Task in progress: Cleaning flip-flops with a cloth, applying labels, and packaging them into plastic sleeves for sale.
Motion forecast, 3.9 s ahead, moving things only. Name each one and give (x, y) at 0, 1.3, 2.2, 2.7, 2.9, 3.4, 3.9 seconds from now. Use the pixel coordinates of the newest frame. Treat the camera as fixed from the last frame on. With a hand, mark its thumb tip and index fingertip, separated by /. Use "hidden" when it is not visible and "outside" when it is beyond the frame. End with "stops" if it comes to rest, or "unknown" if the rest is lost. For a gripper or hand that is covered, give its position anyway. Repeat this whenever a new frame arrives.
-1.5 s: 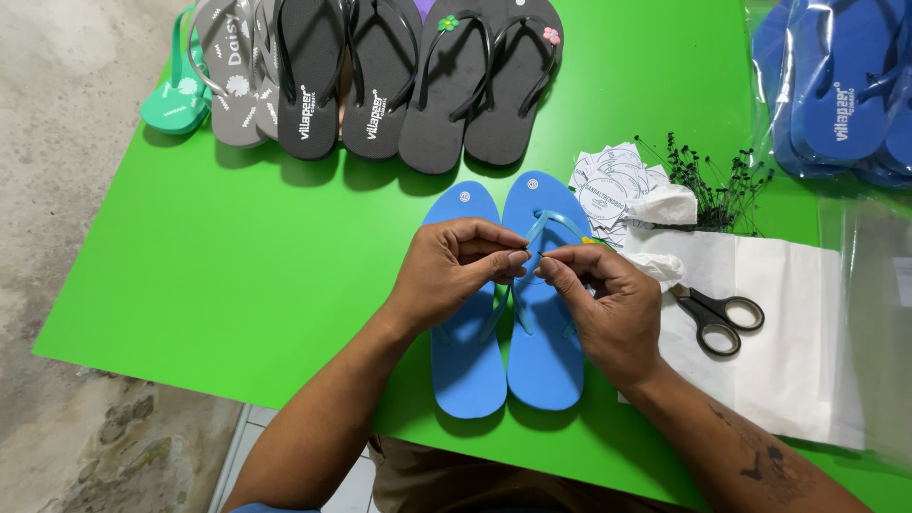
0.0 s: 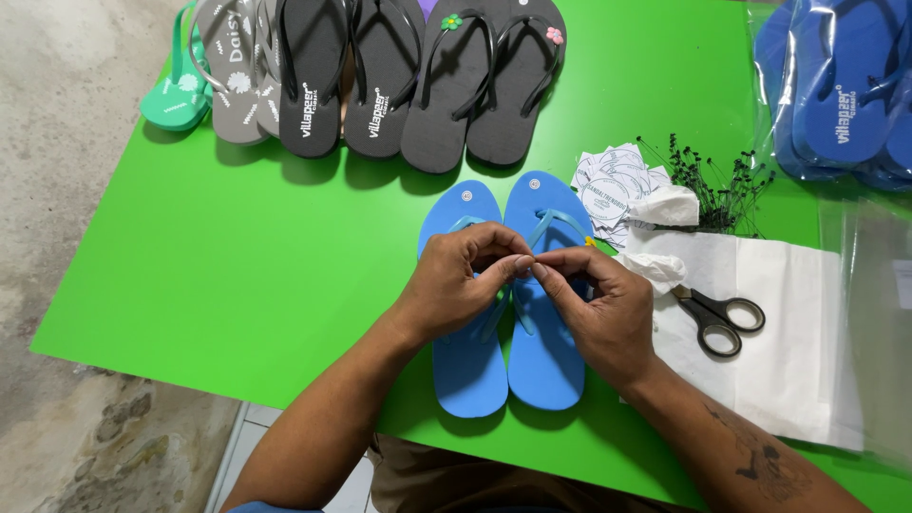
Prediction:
light blue flip-flop with pale flower: (467, 328) (467, 328) (467, 328) (467, 328) (467, 328) (455, 254) (429, 189)
light blue flip-flop with yellow flower: (546, 296) (546, 296) (546, 296) (546, 296) (546, 296) (546, 290) (503, 183)
small black tag fastener: (534, 259) (536, 259) (536, 258) (534, 260) (534, 260) (471, 147) (471, 147)
left hand: (526, 258)/(531, 251) (525, 256)/(531, 252) (525, 253)/(529, 251) (525, 256)/(531, 254) (526, 262)/(531, 253) (522, 268)/(509, 206) (476, 175)/(482, 146)
right hand: (536, 263)/(538, 258) (541, 261)/(541, 269) (539, 258)/(540, 262) (535, 260)/(539, 265) (533, 263)/(537, 261) (669, 331)/(684, 315) (764, 432)/(774, 425)

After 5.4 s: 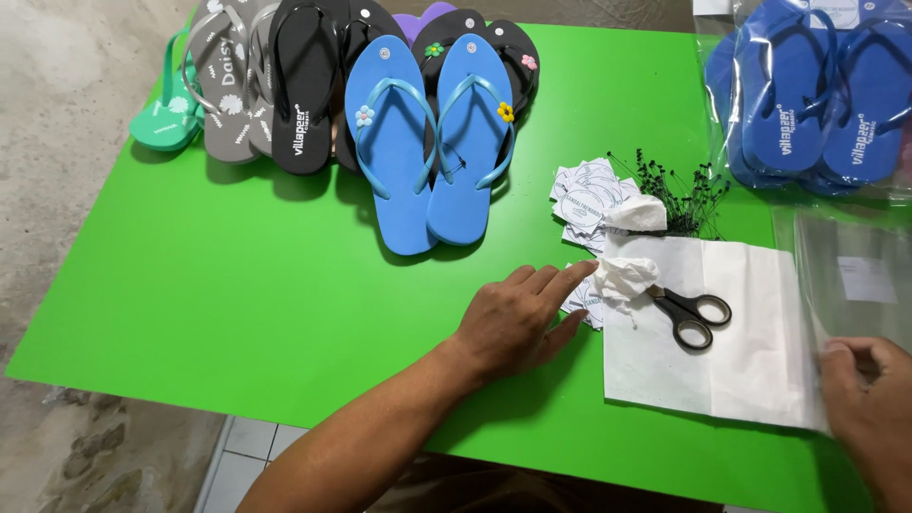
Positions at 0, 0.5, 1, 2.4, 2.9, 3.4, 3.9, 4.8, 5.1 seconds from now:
light blue flip-flop with pale flower: (395, 145) (395, 145) (395, 145) (395, 145) (395, 145) (395, 145) (399, 144) (465, 184) (438, 177)
light blue flip-flop with yellow flower: (469, 140) (469, 140) (469, 140) (469, 140) (469, 140) (469, 140) (471, 137) (539, 159) (515, 155)
clear plastic sleeve with white header: (855, 316) (851, 318) (854, 311) hidden (443, 366) (405, 319) stops
small black tag fastener: (459, 160) (459, 160) (459, 160) (459, 160) (459, 160) (459, 160) hidden hidden (507, 172)
left hand: (580, 312)/(590, 263) (586, 313)/(586, 266) (596, 310)/(600, 286) (442, 298)/(449, 337) (292, 316)/(284, 351) (294, 247)/(259, 249) (415, 221)/(385, 215) (510, 240)/(481, 213) (530, 250)/(466, 207)
right hand: (833, 346)/(829, 348) (866, 329)/(830, 355) (856, 327)/(835, 335) unknown

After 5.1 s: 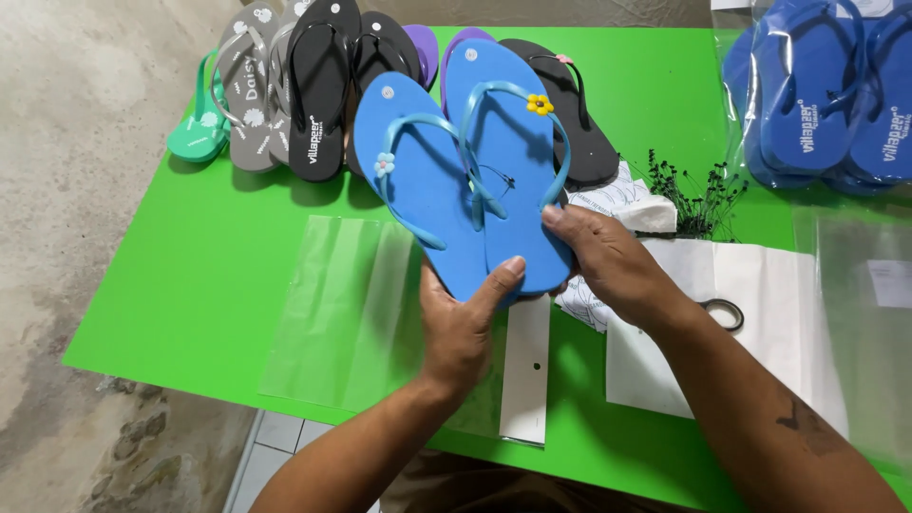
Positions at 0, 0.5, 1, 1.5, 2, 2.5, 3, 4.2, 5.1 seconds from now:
light blue flip-flop with pale flower: (428, 188) (314, 164) (320, 166) (417, 143) (581, 145) (576, 157) (584, 163) (734, 190) (666, 195)
light blue flip-flop with yellow flower: (509, 164) (381, 122) (390, 121) (509, 126) (702, 167) (682, 179) (697, 172) (703, 297) (641, 288)
black flip-flop with green flower: (440, 65) (440, 65) (470, 131) (463, 136) (456, 140) stops
black flip-flop with pink flower: (570, 114) (555, 109) (506, 111) stops
small black tag fastener: (506, 180) (384, 135) (397, 139) (507, 144) hidden hidden hidden hidden hidden
left hand: (525, 257)/(466, 215) (437, 220)/(372, 196) (451, 216)/(383, 196) (515, 240)/(471, 202) (617, 264)/(612, 243) (612, 275)/(593, 241) (619, 288)/(595, 256) (578, 247)/(588, 237) (556, 224)/(527, 212)
right hand: (552, 214)/(533, 236) (561, 126)/(605, 96) (517, 129)/(536, 129) (586, 163)/(566, 151) (700, 233)/(704, 200) (681, 238)/(689, 211) (690, 235)/(700, 217) (875, 200)/(875, 201) (801, 216)/(791, 239)

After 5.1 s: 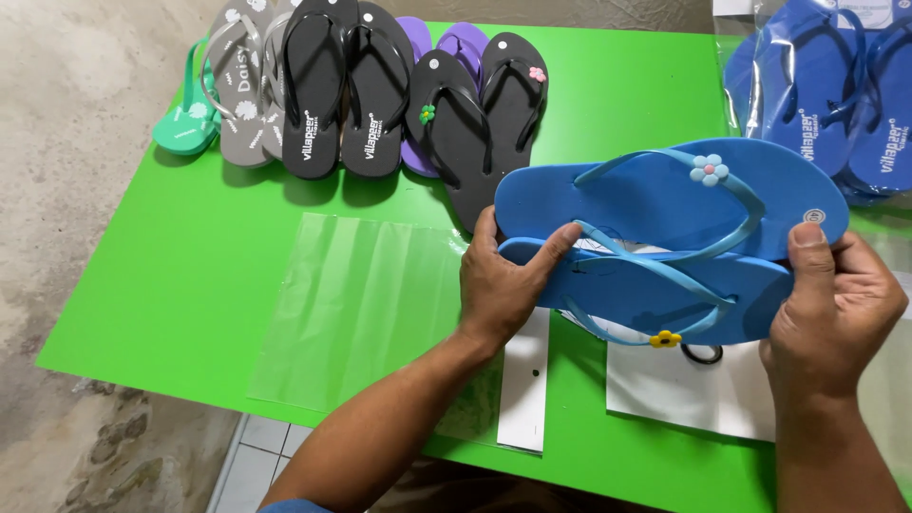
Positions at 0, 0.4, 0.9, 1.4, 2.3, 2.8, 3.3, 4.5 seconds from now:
light blue flip-flop with pale flower: (673, 200) (668, 199) (658, 200) (652, 210) (661, 216) (737, 169) (678, 193) (672, 196)
light blue flip-flop with yellow flower: (648, 294) (643, 292) (642, 293) (636, 297) (636, 305) (673, 291) (650, 292) (640, 294)
left hand: (563, 227)/(530, 213) (533, 215)/(527, 231) (500, 202)/(515, 230) (512, 205)/(506, 208) (492, 192)/(501, 220) (577, 271)/(565, 243) (563, 232)/(557, 218) (564, 222)/(560, 219)
right hand: (805, 223)/(793, 245) (800, 228)/(788, 265) (788, 233)/(774, 255) (780, 238)/(771, 273) (796, 249)/(787, 291) (878, 233)/(867, 213) (810, 221)/(787, 236) (776, 227)/(774, 237)

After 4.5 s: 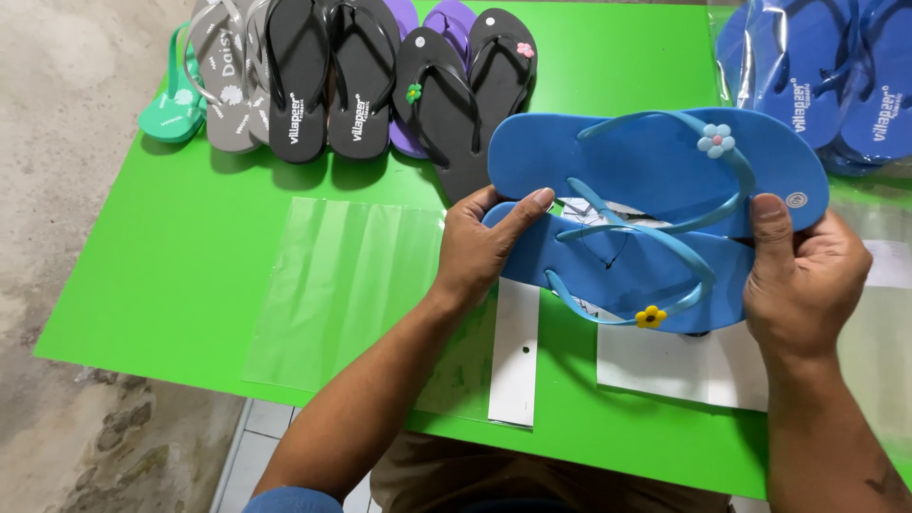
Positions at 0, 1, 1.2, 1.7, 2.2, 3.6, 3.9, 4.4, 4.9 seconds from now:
light blue flip-flop with pale flower: (660, 170) (748, 139) (753, 134) (648, 232) (637, 247) (522, 266) (492, 276) (462, 266) (462, 266)
light blue flip-flop with yellow flower: (627, 268) (702, 233) (707, 230) (681, 358) (662, 349) (544, 361) (535, 371) (524, 347) (506, 346)
clear plastic sleeve with white header: (393, 308) (395, 299) (401, 309) (375, 316) (367, 313) (358, 331) (372, 326) (359, 313) (363, 313)
left hand: (548, 196)/(546, 195) (515, 325)/(518, 308) (519, 334)/(525, 334) (489, 316)/(492, 273) (481, 310)/(477, 253) (486, 308)/(470, 243) (505, 320)/(498, 245) (484, 297)/(472, 226) (486, 296)/(471, 227)
right hand: (761, 197)/(761, 208) (863, 182)/(879, 155) (865, 182)/(883, 158) (756, 210)/(747, 225) (726, 225)/(721, 227) (605, 313)/(611, 226) (581, 312)/(574, 248) (601, 336)/(595, 264) (582, 336)/(574, 281)

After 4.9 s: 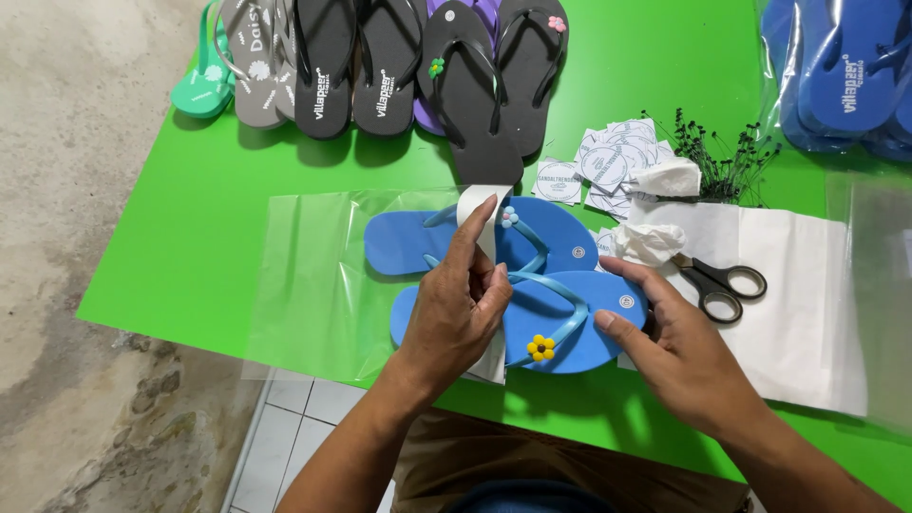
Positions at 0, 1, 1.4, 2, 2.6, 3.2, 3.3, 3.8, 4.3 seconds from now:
light blue flip-flop with pale flower: (482, 237) (482, 237) (482, 237) (467, 239) (458, 232) (468, 207) (455, 210) (457, 198) (445, 210)
light blue flip-flop with yellow flower: (522, 322) (504, 319) (458, 314) (465, 307) (451, 304) (452, 276) (437, 278) (442, 268) (457, 289)
clear plastic sleeve with white header: (380, 285) (373, 281) (371, 278) (380, 269) (376, 260) (397, 241) (404, 243) (468, 260) (490, 273)
left hand: (503, 272)/(491, 202) (492, 317)/(478, 231) (502, 323)/(496, 242) (509, 326)/(511, 245) (503, 311)/(521, 248) (480, 300)/(482, 243) (501, 307)/(504, 249) (566, 345)/(578, 287) (370, 225)/(313, 193)
right hand: (599, 316)/(593, 262) (570, 327)/(564, 325) (542, 313)/(558, 338) (562, 275)/(563, 261) (530, 284)/(528, 270) (536, 261)/(531, 242) (524, 271)/(515, 258) (514, 255)/(552, 250) (531, 260)/(535, 227)

